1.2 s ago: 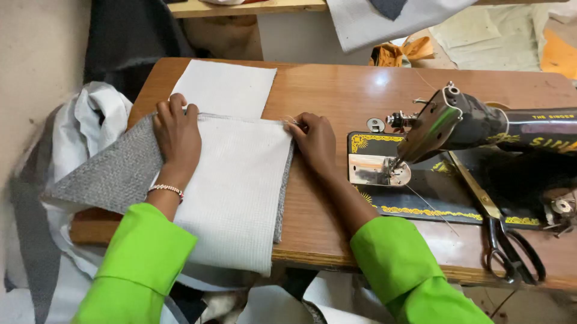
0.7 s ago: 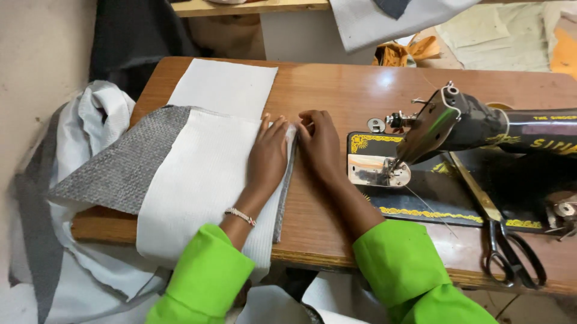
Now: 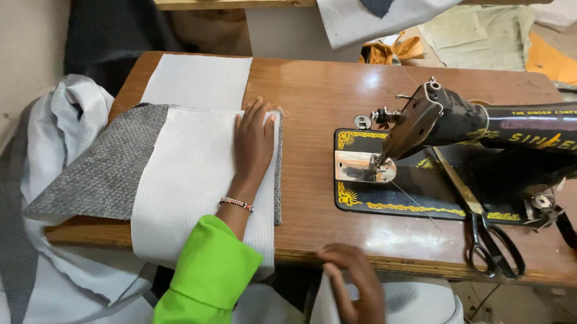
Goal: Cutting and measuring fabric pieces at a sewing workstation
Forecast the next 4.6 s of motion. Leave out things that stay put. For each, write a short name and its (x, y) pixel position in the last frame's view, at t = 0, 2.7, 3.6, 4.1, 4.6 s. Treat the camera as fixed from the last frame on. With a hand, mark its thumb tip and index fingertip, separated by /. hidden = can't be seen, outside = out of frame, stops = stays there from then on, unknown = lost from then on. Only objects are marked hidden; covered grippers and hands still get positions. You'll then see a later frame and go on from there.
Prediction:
black-handled tailor's scissors: (477, 214) (280, 268) (274, 184) (288, 155) (465, 278)
left hand: (271, 120)/(268, 106) (261, 122)/(274, 116) (262, 121)/(272, 111) (258, 122)/(271, 107) (269, 124)/(265, 108)
right hand: (335, 265)/(326, 253) (295, 301)/(272, 319) (287, 191)/(274, 216) (290, 167)/(293, 192) outside/(492, 307)

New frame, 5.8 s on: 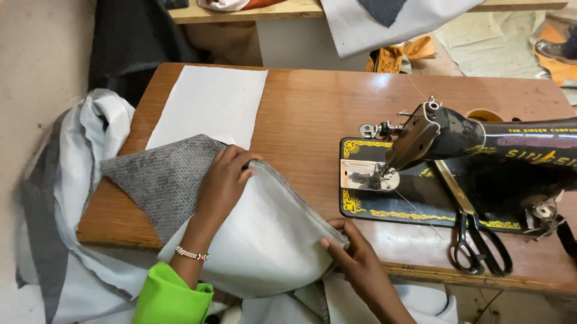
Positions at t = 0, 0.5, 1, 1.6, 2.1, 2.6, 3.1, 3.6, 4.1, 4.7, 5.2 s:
white and grey sewn fabric panel: (239, 221) (189, 222) (245, 238) (235, 213) (219, 221) (205, 227) (197, 246) (193, 274) (210, 278) (216, 282) (199, 285)
white and grey sewn fabric panel: hidden (307, 275) (372, 323) stops
left hand: (253, 175)/(263, 157) (115, 193)/(127, 172) (250, 216)/(261, 210) (232, 287)/(235, 242) (227, 285)/(223, 258) (218, 291)/(220, 284) (169, 314)/(171, 302) (142, 317)/(149, 306) (176, 291)/(142, 291) (177, 292)/(175, 278) (110, 293)/(96, 285)
right hand: (324, 240)/(324, 232) outside/(363, 315) unknown

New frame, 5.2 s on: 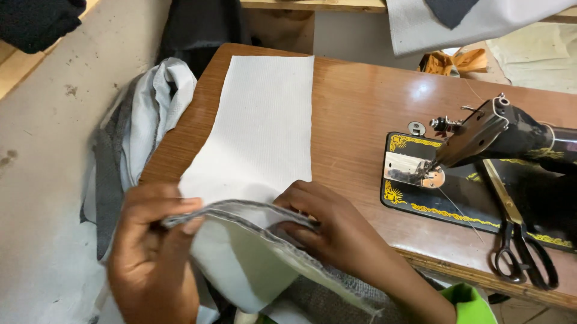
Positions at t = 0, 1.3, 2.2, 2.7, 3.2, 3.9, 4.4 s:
white and grey sewn fabric panel: (248, 243) (218, 245) (273, 238) (218, 252) (227, 112) (299, 155) (288, 160)
left hand: (204, 218)/(194, 209) (71, 228)/(65, 213) (189, 229)/(179, 215) (118, 260)/(120, 243) (332, 61)/(334, 55) (303, 132)/(288, 108) (261, 108)/(250, 100)
right hand: (274, 229)/(271, 216) (323, 248)/(322, 243) (376, 222)/(372, 212) (300, 238)/(289, 226) (297, 197)/(299, 185) (275, 252)/(269, 249) (281, 252)/(271, 245)

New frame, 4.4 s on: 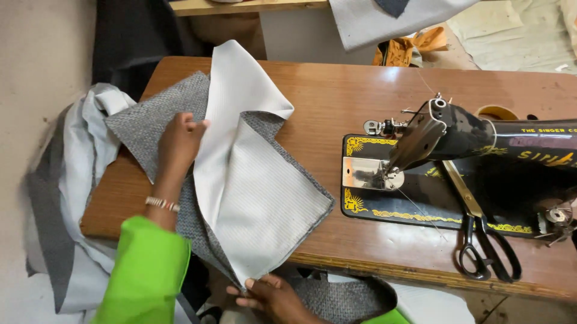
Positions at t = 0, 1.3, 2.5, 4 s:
white and grey sewn fabric panel: (243, 180) (224, 166) (234, 161) (243, 162)
left hand: (206, 127)/(195, 119) (283, 174)/(271, 140) (181, 143)/(179, 137) (182, 136)/(183, 136)
right hand: (246, 281)/(236, 274) (209, 291)/(199, 296) (298, 259)/(300, 258) (284, 131)/(294, 133)

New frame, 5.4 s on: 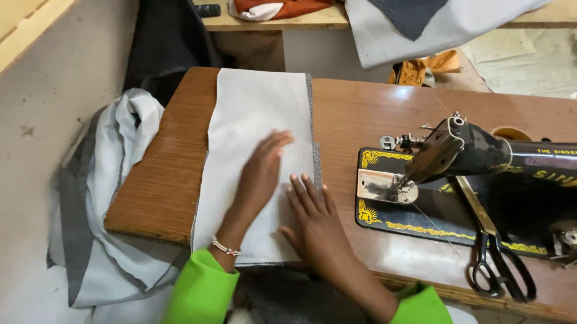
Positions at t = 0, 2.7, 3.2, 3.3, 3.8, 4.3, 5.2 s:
black-handled tailor's scissors: (489, 234) hidden (328, 318) (329, 317) (328, 299) (326, 282) (326, 253)
left hand: (275, 156)/(288, 141) (310, 226)/(300, 199) (309, 229)/(300, 201) (311, 229)/(299, 199) (311, 230)/(304, 200) (313, 229)/(307, 198) (309, 217)/(307, 199)

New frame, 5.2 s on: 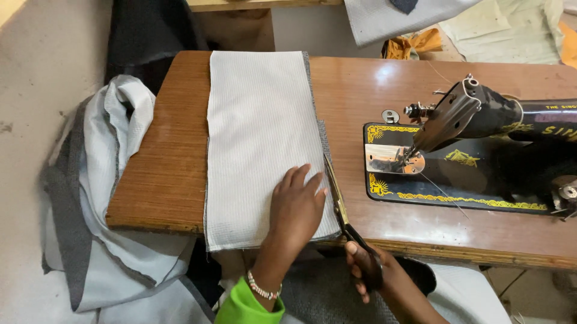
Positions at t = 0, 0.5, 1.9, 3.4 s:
black-handled tailor's scissors: (345, 225) (340, 207) (345, 192) (413, 236)
left hand: (325, 191)/(321, 174) (306, 130)/(309, 116) (314, 131)/(307, 115) (315, 138)/(321, 127)
right hand: (349, 246)/(349, 261) (352, 218)/(341, 244) (352, 198)/(343, 226) (417, 257)/(415, 276)

